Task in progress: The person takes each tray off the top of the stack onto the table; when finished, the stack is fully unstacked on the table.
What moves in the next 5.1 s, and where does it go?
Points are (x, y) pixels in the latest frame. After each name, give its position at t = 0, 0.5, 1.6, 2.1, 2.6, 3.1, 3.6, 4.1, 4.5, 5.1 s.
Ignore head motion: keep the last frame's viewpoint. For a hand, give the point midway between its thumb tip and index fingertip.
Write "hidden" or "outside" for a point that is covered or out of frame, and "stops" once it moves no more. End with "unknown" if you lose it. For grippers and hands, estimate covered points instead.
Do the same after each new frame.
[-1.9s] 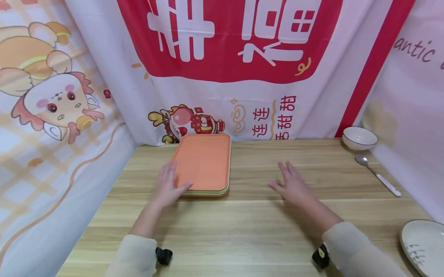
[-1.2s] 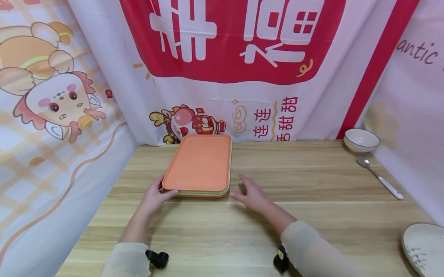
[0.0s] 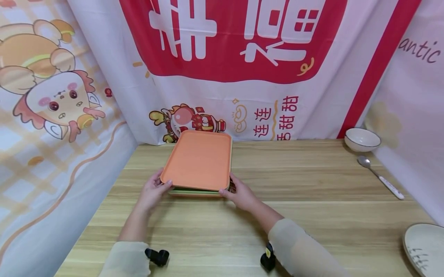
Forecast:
orange tray: (199, 158) (199, 157) (137, 161) (132, 170) (135, 170) (136, 173) stops
left hand: (164, 175) (162, 174) (95, 183) (88, 188) (93, 191) (93, 197) (94, 198) (92, 194) (115, 184) (158, 180)

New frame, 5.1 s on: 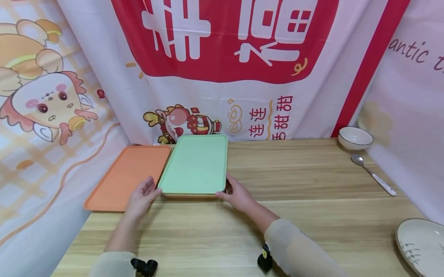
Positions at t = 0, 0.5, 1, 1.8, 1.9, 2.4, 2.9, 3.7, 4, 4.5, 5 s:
green tray: (196, 163) (196, 163) (196, 163) (195, 161) (195, 161) (196, 161) (198, 159) (237, 146) (256, 147) (267, 160) (262, 162)
left hand: (153, 182) (161, 185) (161, 185) (160, 184) (160, 184) (161, 185) (162, 190) stops
right hand: (216, 181) (216, 181) (216, 180) (218, 176) (218, 176) (218, 174) (222, 171) (266, 162) (285, 163) (297, 172) (290, 175)

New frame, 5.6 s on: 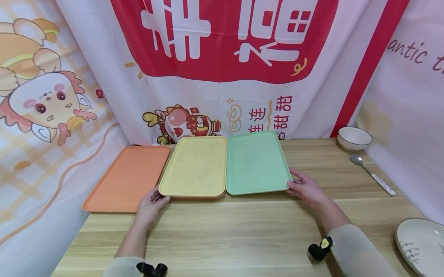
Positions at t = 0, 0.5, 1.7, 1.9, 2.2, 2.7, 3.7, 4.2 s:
yellow tray: (196, 165) (196, 165) (196, 165) (196, 165) (196, 165) (196, 164) (197, 161) (207, 156)
right hand: (284, 176) (283, 180) (225, 183) (221, 184) (219, 184) (218, 182) (219, 172) (234, 168)

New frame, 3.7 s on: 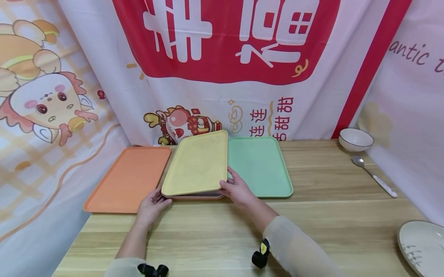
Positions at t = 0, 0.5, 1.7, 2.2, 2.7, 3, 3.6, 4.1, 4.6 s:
yellow tray: (198, 162) (209, 157) (285, 140) (310, 148) (324, 155) (327, 160) (321, 161) (319, 165) (318, 168)
right hand: (220, 173) (235, 169) (316, 158) (346, 164) (362, 168) (365, 171) (359, 173) unknown

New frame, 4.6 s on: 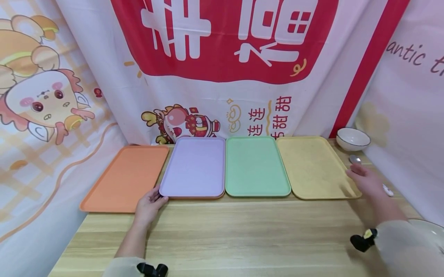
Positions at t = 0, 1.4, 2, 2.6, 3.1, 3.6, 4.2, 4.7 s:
purple tray: (196, 165) (196, 165) (196, 165) (195, 166) (195, 165) (195, 164) (201, 163) (224, 157)

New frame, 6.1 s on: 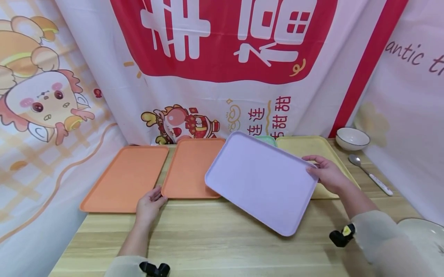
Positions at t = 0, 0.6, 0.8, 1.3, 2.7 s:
purple tray: (262, 179) (261, 205) (261, 210) (260, 227) (260, 237)
right hand: (299, 163) (292, 173) (289, 175) (282, 185) (281, 196)

